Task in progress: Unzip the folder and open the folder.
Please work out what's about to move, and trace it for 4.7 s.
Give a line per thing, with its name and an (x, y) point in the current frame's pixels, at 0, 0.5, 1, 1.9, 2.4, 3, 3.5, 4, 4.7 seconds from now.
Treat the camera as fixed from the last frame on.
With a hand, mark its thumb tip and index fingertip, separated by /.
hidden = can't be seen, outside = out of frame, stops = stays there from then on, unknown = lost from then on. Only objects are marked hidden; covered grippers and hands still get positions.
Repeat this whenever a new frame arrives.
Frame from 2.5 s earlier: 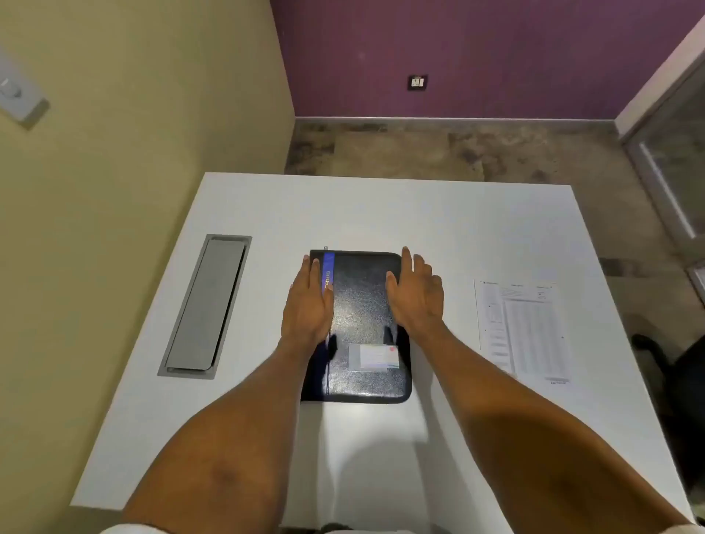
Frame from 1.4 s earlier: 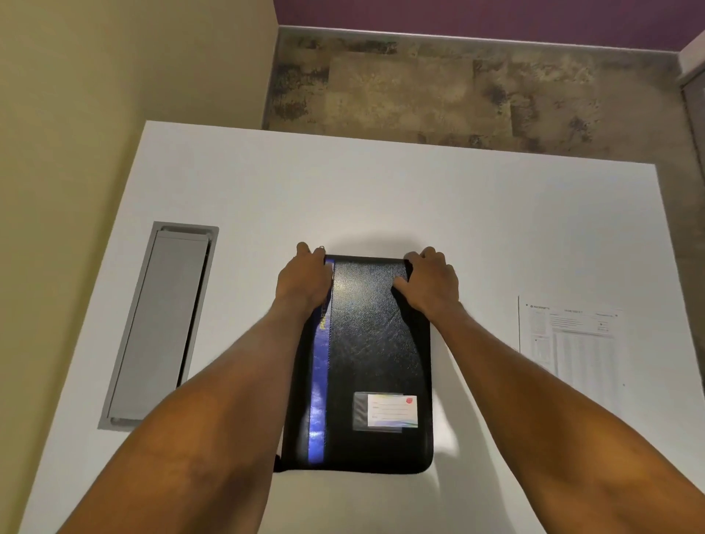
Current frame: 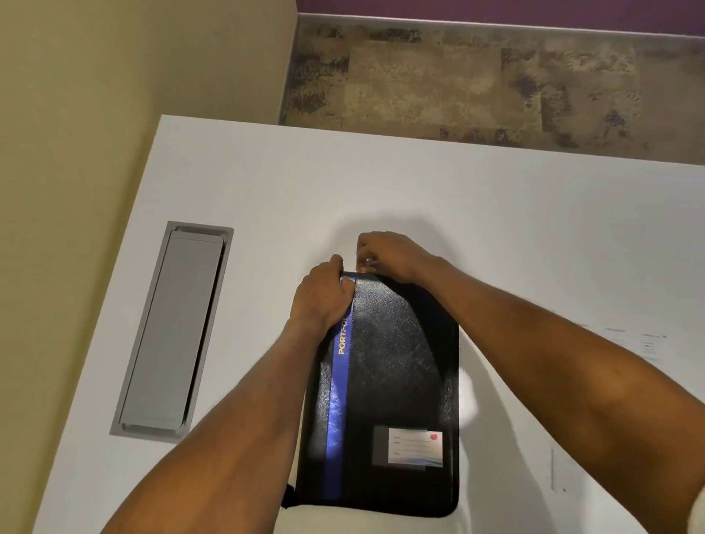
left hand: (344, 279)/(340, 279) (345, 277)/(338, 277) (358, 281)/(347, 272) (469, 367)/(454, 300) (469, 362)/(452, 298) (461, 388)/(450, 327) (384, 533)/(403, 450) (404, 531)/(415, 462) (407, 528)/(420, 469)
right hand: (366, 269)/(365, 273) (440, 278)/(438, 277) (468, 330)/(465, 333) (474, 345)/(470, 342) (465, 401)/(466, 394) (459, 456)/(459, 449) (476, 462)/(466, 463) outside outside

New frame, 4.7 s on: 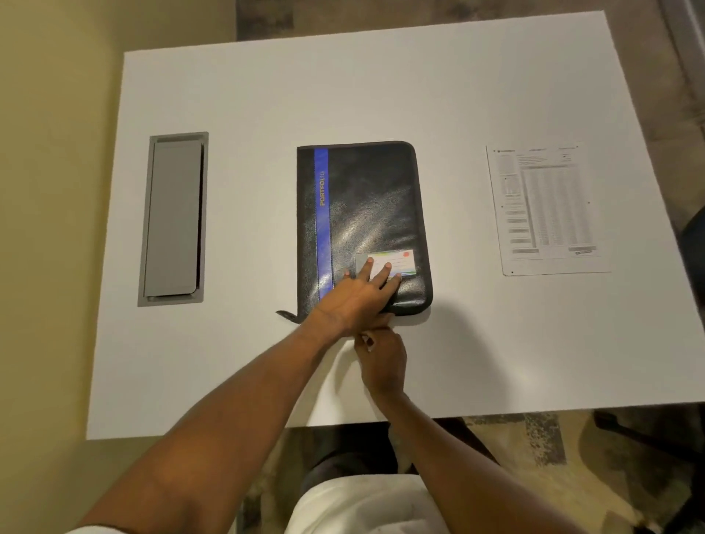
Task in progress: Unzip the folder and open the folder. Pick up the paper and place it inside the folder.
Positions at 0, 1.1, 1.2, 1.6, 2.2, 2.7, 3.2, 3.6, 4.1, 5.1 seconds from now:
black zip portfolio folder with blue stripe: (361, 228) (350, 236) (334, 236) (296, 239) (297, 241) (291, 239) stops
stack of printed white paper sheets: (546, 207) (546, 207) (546, 207) (546, 207) (546, 207) (546, 207) (546, 207) (546, 207) (539, 210) (559, 197)
left hand: (389, 314)/(393, 273) (295, 317)/(291, 290) (269, 324)/(283, 310) (207, 331)/(219, 329) (240, 346)/(210, 331) (306, 293)/(280, 278) (510, 213)/(478, 213) (530, 221)/(502, 208) (517, 203)/(492, 216) (519, 196)/(516, 187)
right hand: (357, 333)/(359, 335) (386, 314)/(381, 277) (388, 317)/(384, 280) (393, 318)/(386, 284) (391, 323)/(383, 288) (439, 271)/(445, 243) (574, 213)/(587, 194) (589, 209)/(606, 194) (590, 208)/(604, 192) (608, 178)/(599, 166)

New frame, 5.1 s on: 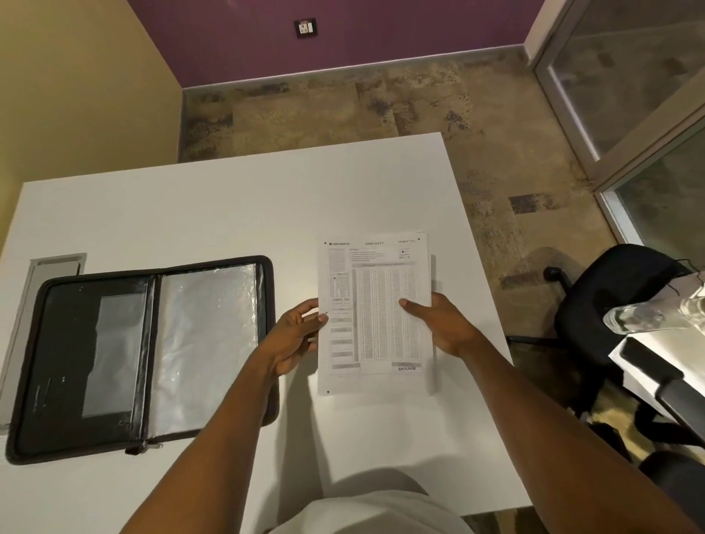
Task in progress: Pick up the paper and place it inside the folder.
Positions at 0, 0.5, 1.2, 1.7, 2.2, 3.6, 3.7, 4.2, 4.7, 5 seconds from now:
stack of printed white paper sheets: (374, 313) (364, 298) (366, 304) (350, 320) (266, 325) (246, 278) (247, 275) (238, 234) (220, 198) (207, 186)
left hand: (329, 319)/(334, 306) (338, 301)/(336, 286) (340, 309)/(337, 294) (316, 329)/(319, 315) (220, 338)/(230, 325) (157, 282)/(164, 285) (157, 281)/(164, 284) (161, 282)/(166, 282) (171, 276)/(174, 278) (172, 273)/(175, 276)
right hand: (399, 301)/(395, 288) (392, 300)/(394, 287) (385, 312)/(392, 302) (367, 322)/(367, 300) (293, 320)/(292, 308) (263, 279)/(262, 273) (264, 276)/(263, 268) (254, 239)/(258, 230) (235, 206)/(240, 195) (224, 193)/(229, 182)

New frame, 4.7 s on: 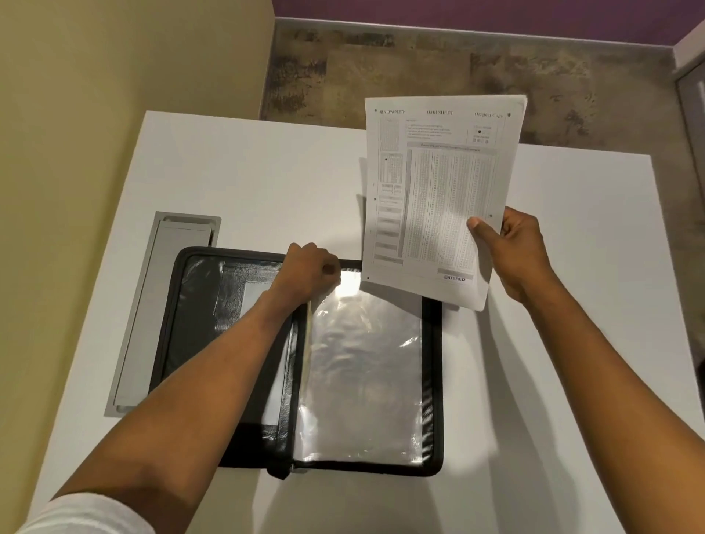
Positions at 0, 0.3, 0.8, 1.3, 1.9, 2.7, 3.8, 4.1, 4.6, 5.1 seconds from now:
stack of printed white paper sheets: (438, 201) (429, 183) (401, 178) (348, 191) (349, 207) (352, 218) (358, 232) (361, 239) (364, 252) (364, 279)
left hand: (336, 275)/(336, 277) (339, 273)/(339, 276) (336, 284)/(335, 285) (334, 287)/(335, 283) (379, 290)/(374, 282) (408, 305)/(415, 303) (420, 276)/(423, 281) (414, 275)/(417, 280) (414, 271)/(416, 278) (413, 269)/(418, 279)
right hand: (472, 221)/(471, 206) (465, 202)/(464, 186) (444, 191)/(440, 176) (391, 188)/(383, 183) (383, 209)/(377, 203) (378, 214)/(374, 208) (385, 228)/(388, 228) (390, 240)/(389, 237) (409, 244)/(419, 246) (406, 216)/(413, 217)

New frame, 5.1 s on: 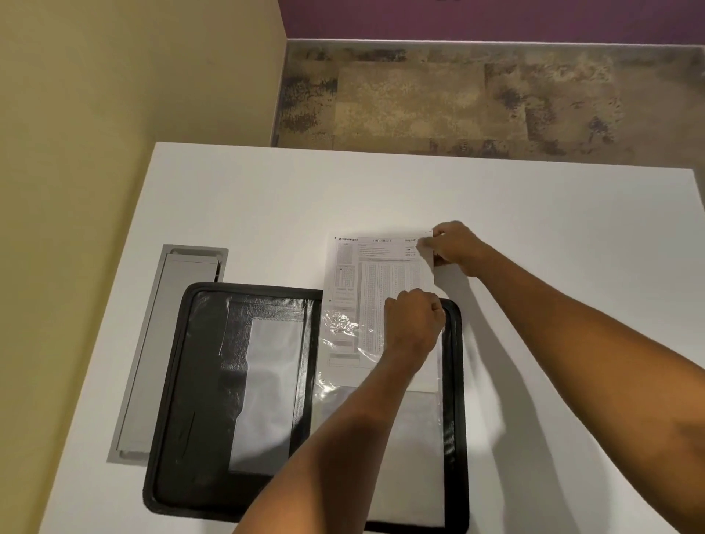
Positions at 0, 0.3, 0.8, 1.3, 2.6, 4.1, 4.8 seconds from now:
stack of printed white paper sheets: (377, 312) (374, 323) (372, 366) (372, 371) (379, 408) (380, 426) (380, 426)
left hand: (430, 303)/(435, 313) (431, 300)/(433, 308) (430, 308)/(435, 317) (432, 310)/(438, 316) (375, 312)/(372, 306) (346, 316)/(343, 311) (361, 313)/(365, 302)
right hand: (421, 244)/(429, 245) (428, 255)/(424, 251) (425, 291)/(418, 292) (408, 267)/(410, 296) (430, 319)/(429, 324) (426, 322)/(436, 321) (455, 331)/(456, 316)

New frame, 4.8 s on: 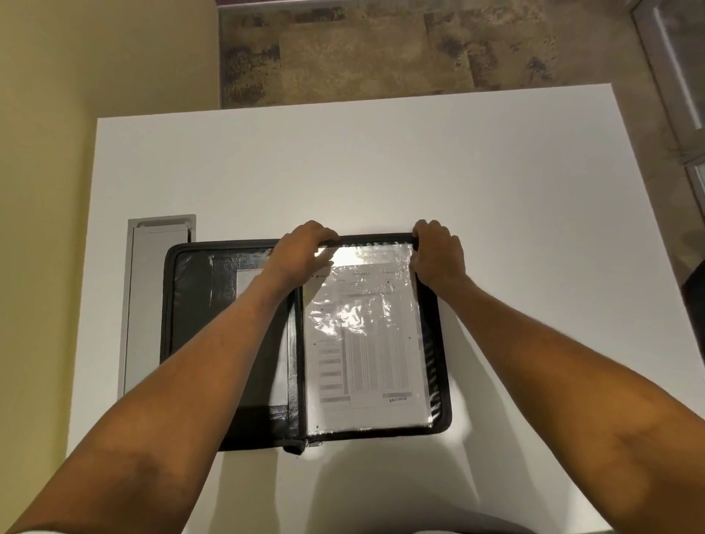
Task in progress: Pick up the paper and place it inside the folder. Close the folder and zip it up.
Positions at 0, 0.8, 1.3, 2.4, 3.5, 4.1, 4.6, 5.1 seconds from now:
black zip portfolio folder with blue stripe: (300, 339) (298, 342) (307, 344) (423, 380) (423, 334) (436, 349) (431, 348) (429, 350)
left hand: (333, 250)/(336, 240) (193, 262)/(180, 246) (186, 265)/(181, 248) (344, 200)/(341, 203) (438, 353)/(429, 306) (401, 407)/(388, 364) (364, 460)/(360, 449) (368, 466)/(372, 462)
right hand: (421, 254)/(420, 241) (391, 383)/(403, 346) (408, 379)/(419, 342) (361, 390)/(374, 332) (476, 363)/(489, 326) (447, 419)/(455, 392) (393, 465)/(396, 455) (386, 467)/(382, 478)

